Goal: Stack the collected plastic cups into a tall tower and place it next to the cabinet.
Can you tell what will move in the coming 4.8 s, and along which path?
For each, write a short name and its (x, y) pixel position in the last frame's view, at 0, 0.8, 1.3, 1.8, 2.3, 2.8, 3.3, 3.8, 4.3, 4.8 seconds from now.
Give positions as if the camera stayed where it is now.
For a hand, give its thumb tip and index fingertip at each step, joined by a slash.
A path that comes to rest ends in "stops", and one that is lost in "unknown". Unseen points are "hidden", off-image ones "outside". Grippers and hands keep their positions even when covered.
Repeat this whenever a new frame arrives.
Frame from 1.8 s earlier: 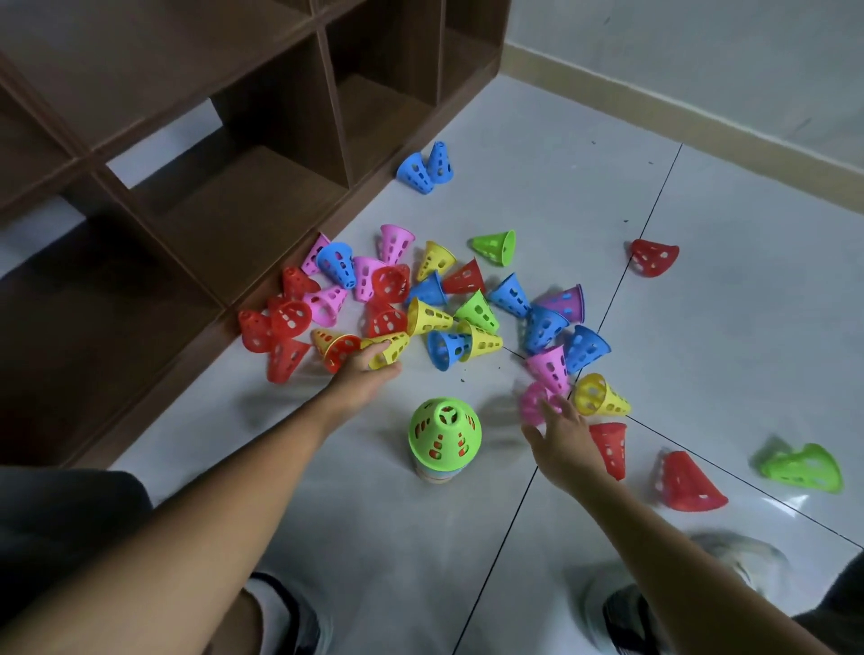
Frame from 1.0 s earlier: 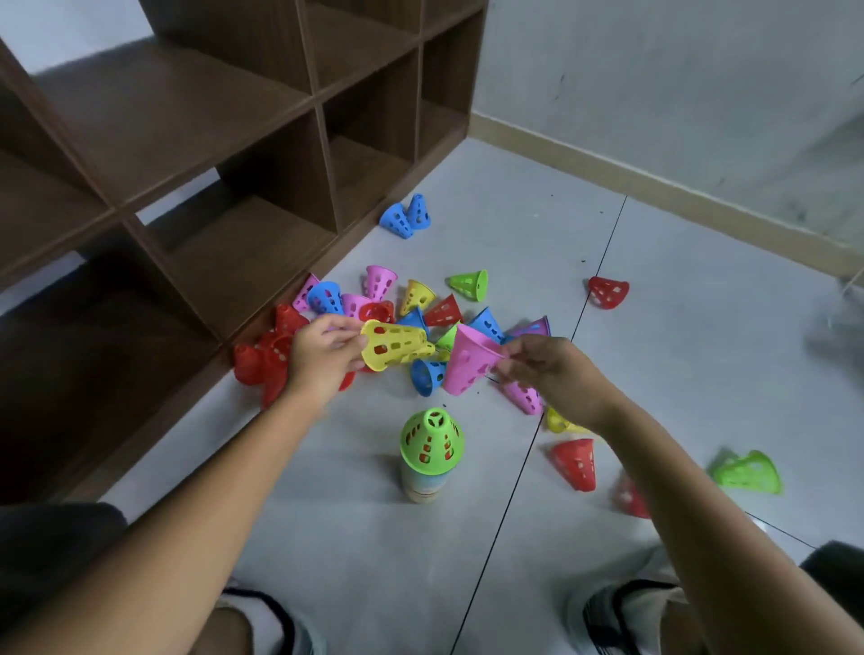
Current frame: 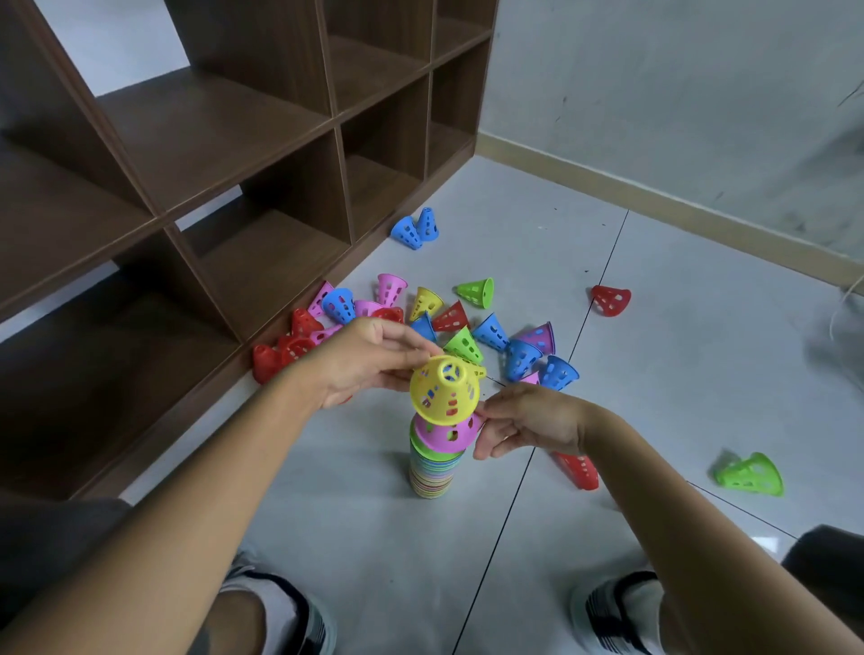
yellow plastic cup: (444, 389) (440, 433) (440, 433) (440, 433) (440, 433) (440, 433) (440, 433) hidden hidden hidden
yellow cup with red cup nested inside: (340, 376) (340, 376) (337, 373) (337, 372) (386, 355) (419, 292) (444, 325) (442, 401) (441, 425) (443, 430)
yellow cup with blue cup nested inside: (444, 372) (444, 372) (453, 368) (467, 375) (471, 381) (479, 330) (443, 407) (441, 440) hidden hidden
left hand: (429, 357)/(438, 352) (401, 391)/(405, 397) (352, 384)/(330, 364) (348, 376)/(340, 368) (369, 357)/(366, 353) (389, 293)/(398, 284) (412, 312)/(428, 305) (427, 375)/(435, 374) (429, 387)/(433, 391) (341, 387)/(337, 374)
right hand: (476, 407)/(469, 438) (447, 386)/(439, 370) (439, 388)/(451, 364) (496, 389)/(481, 369) (498, 384)/(496, 381) (511, 338)/(499, 362) (474, 397)/(475, 419) (497, 406)/(491, 421) (531, 396)/(528, 390) (517, 397)/(524, 366)

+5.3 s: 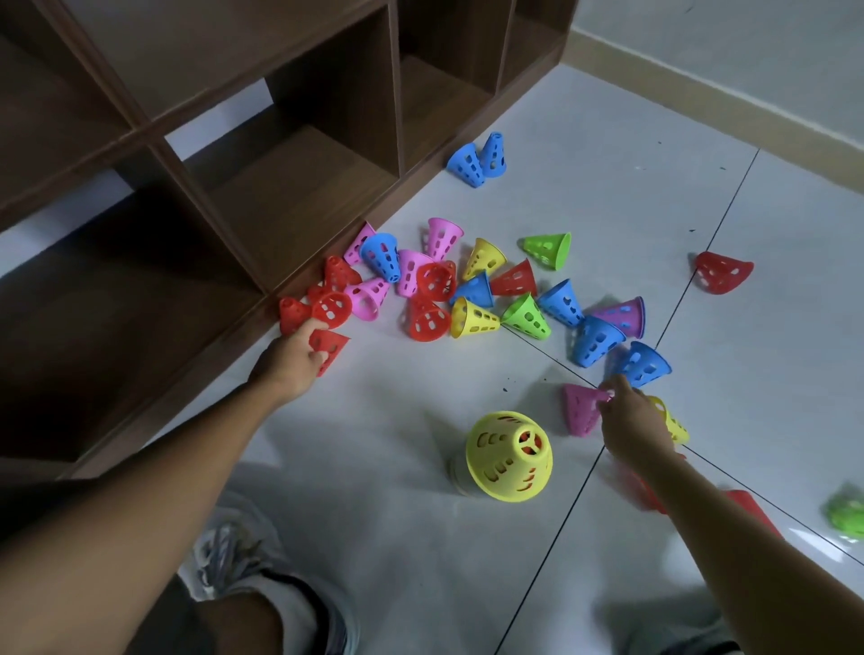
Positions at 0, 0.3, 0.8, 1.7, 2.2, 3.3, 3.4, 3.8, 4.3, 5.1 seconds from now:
tower of stacked colorful cups: (490, 467) (490, 467) (490, 467) (490, 467) (485, 471) (662, 618) (668, 620) stops
pink plastic cup: (583, 408) (574, 413) (573, 331) (512, 453) hidden hidden hidden hidden hidden hidden
red plastic cup: (327, 348) (317, 369) (351, 379) (534, 384) (523, 461) (765, 641) (771, 639) outside stops
red plastic cup: (651, 494) (651, 494) (651, 494) (651, 494) (651, 494) (651, 494) (651, 494) (651, 494) (681, 490) (684, 466)
red plastic cup: (751, 509) (751, 509) (751, 509) (751, 509) (751, 509) (751, 509) (751, 509) (751, 509) (734, 520) (780, 455)
left hand: (320, 355)/(327, 329) (311, 358)/(309, 349) (337, 361)/(334, 378) (486, 365)/(506, 341) (510, 450)/(488, 407) (744, 614)/(736, 598) (765, 635)/(739, 602) (740, 573)/(710, 574) (695, 510)/(683, 492) (679, 457)/(694, 454)
right hand: (602, 400)/(601, 389) (615, 426)/(601, 417) (608, 350)/(589, 368) (559, 445)/(569, 479) (568, 468)/(514, 447) unknown

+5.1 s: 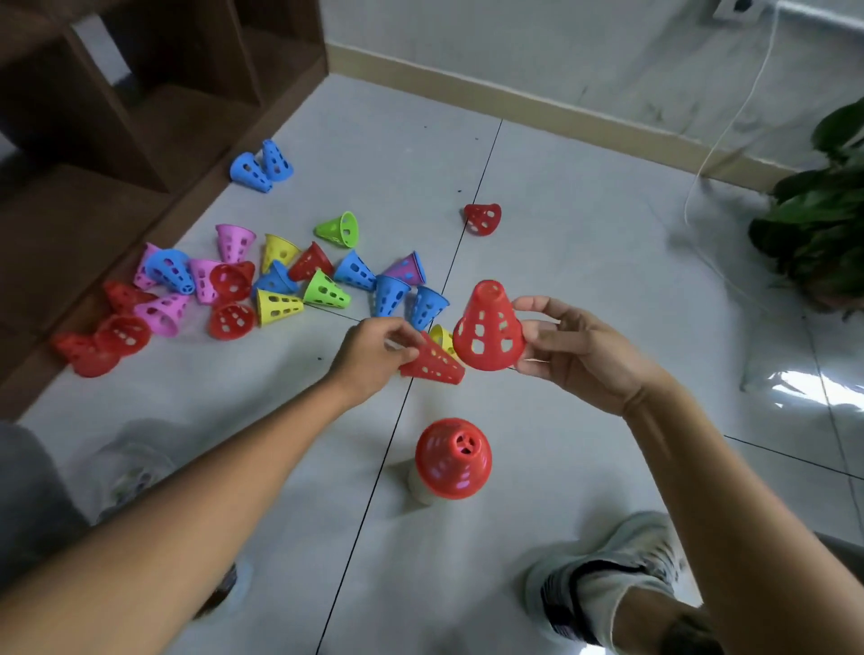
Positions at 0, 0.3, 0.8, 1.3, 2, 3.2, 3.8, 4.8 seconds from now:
red plastic cup: (431, 361) (407, 303) (459, 356) (451, 457) (452, 458) (452, 458) (452, 458) hidden
red plastic cup: (487, 328) (471, 370) (460, 436) hidden hidden hidden hidden hidden
yellow plastic cup: (443, 340) (443, 340) (443, 340) (443, 340) (453, 339) (392, 297) (372, 277) (450, 443)
green plastic cup: (612, 361) (612, 361) (612, 361) (612, 361) (610, 362) (493, 297) (448, 384) hidden
left hand: (415, 353)/(419, 345) (372, 297)/(375, 276) (417, 324)/(439, 309) (442, 421)/(453, 413) (462, 345)/(460, 330) (374, 295)/(372, 274) (321, 263)/(339, 232) (421, 455)/(425, 425)
right hand: (525, 337)/(508, 312) (504, 369)/(471, 346) (494, 419)/(465, 403) (549, 385)/(546, 376) (611, 383)/(618, 369) (523, 283)/(511, 262) (481, 358)/(428, 350) (464, 402)/(445, 401)

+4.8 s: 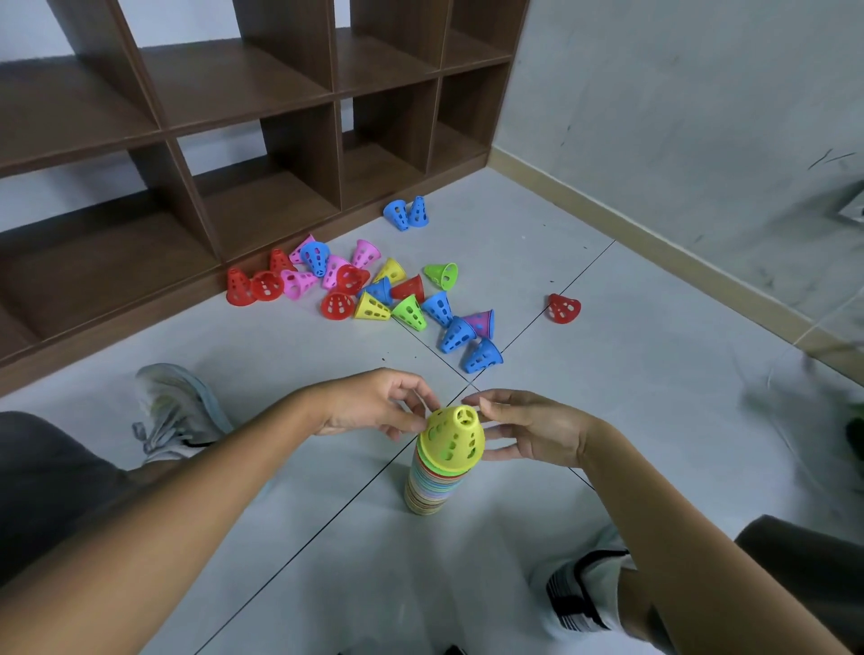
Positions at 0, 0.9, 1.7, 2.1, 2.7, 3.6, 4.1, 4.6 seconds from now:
tower of stacked colorful cups: (433, 481) (439, 424) (428, 360) stops
yellow plastic cup: (452, 439) (453, 379) (437, 314) (436, 317) (436, 317) (436, 317) (436, 317) hidden
yellow plastic cup: (371, 308) (371, 308) (371, 308) (373, 306) (375, 304) (381, 254) (407, 185) (432, 265)
pink cup with blue cup nested inside: (479, 323) (479, 323) (479, 323) (478, 321) (477, 318) (445, 240) (432, 284) (433, 327)
left hand: (427, 428)/(439, 411) (433, 363)/(444, 383) (422, 295)/(428, 303) (401, 280)/(402, 289) (380, 308)/(369, 303) (369, 252)/(368, 242) (382, 175)/(391, 163) (412, 241)/(424, 234)
right hand: (475, 406)/(462, 408) (475, 370)/(443, 382) (455, 305)/(429, 321) (463, 283)/(461, 297) (482, 310)/(478, 312) (472, 223)/(456, 214) (449, 254)/(423, 250) (451, 282)/(432, 282)

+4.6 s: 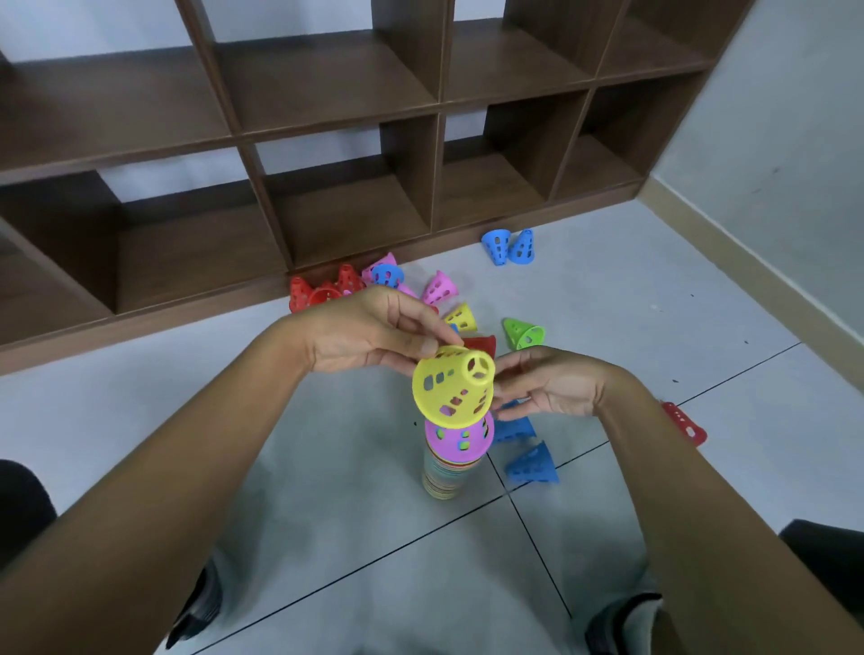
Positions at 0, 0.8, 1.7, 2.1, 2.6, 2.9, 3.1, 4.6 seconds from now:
yellow plastic cup: (454, 386) (461, 425) (461, 425) (461, 425) (461, 425) (461, 425) (461, 425) hidden
green plastic cup: (464, 378) (464, 378) (456, 384) (445, 345) (452, 312) (471, 308) (473, 336) (450, 485)
blue plastic cup: (502, 381) (502, 381) (501, 375) (501, 383) (510, 368) (507, 346) (521, 313) (471, 379)
blue plastic cup: (512, 425) (512, 425) (506, 414) (506, 411) (525, 390) (537, 367) (559, 350) (563, 371)
left hand: (431, 350)/(456, 339) (442, 373)/(446, 374) (443, 383)/(440, 381) (427, 341)/(425, 340) (425, 302)/(427, 301) (443, 286)/(447, 287) (446, 305)/(452, 308) (432, 426)/(482, 344)
right hand: (493, 394)/(471, 383) (521, 425)/(517, 422) (508, 377)/(505, 353) (512, 377)/(509, 377) (524, 358)/(524, 364) (534, 334)/(530, 343) (554, 311)/(537, 322) (528, 365)/(538, 370)

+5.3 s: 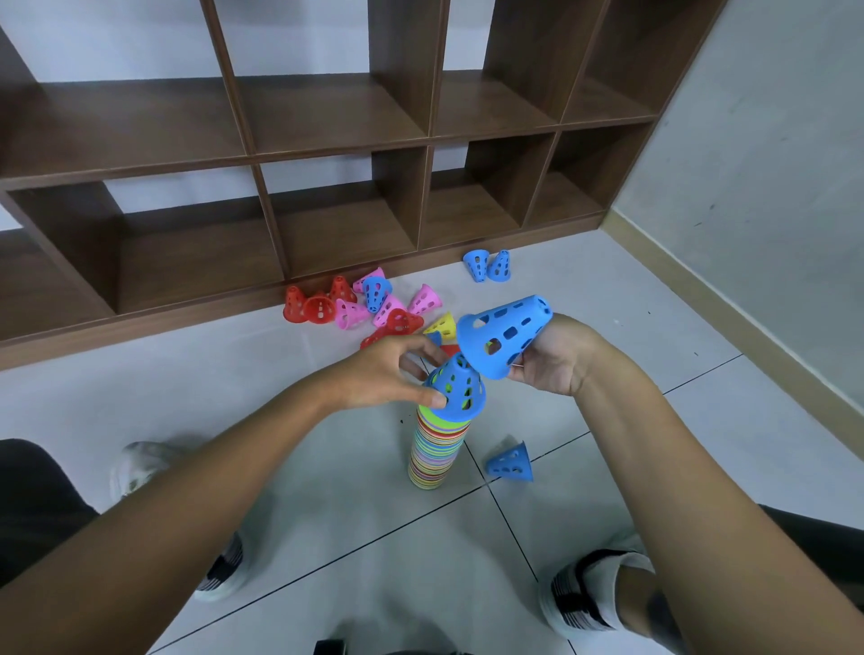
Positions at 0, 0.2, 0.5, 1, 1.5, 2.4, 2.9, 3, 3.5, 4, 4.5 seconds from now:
blue plastic cup: (456, 389) (449, 405) hidden hidden hidden hidden hidden hidden hidden hidden hidden
blue plastic cup: (502, 334) (462, 362) (451, 386) (449, 398) stops
blue plastic cup: (510, 463) (510, 463) (510, 463) (510, 463) (508, 458) (478, 348) (474, 340) (475, 339) (495, 346) (518, 334) (539, 314)
red plastic cup: (375, 339) (375, 339) (375, 339) (375, 339) (386, 336) (395, 336) (400, 336) (402, 330) (433, 299) (467, 305) (464, 352)
red plastic cup: (458, 352) (458, 352) (458, 352) (458, 352) (458, 352) (449, 342) (447, 341) (447, 343) (475, 335) (509, 300) (555, 266)
left hand: (445, 401)/(447, 366) (435, 406)/(438, 371) (402, 382)/(396, 371) (397, 366)/(393, 349) (401, 347)/(392, 331) (379, 320)/(378, 330) (391, 314)/(386, 326) (396, 311)/(392, 316) (418, 283)/(425, 279) (444, 285)/(458, 284) (444, 330)/(454, 327)
right hand: (491, 327)/(476, 328) (477, 337)/(472, 334) (469, 349)/(469, 346) (512, 407)/(514, 405) (510, 438)/(498, 429) (464, 343)/(468, 348) (464, 343)/(462, 352) (465, 343)/(463, 352) (500, 339)/(491, 339) (522, 319)/(513, 325) (564, 295)/(545, 296)

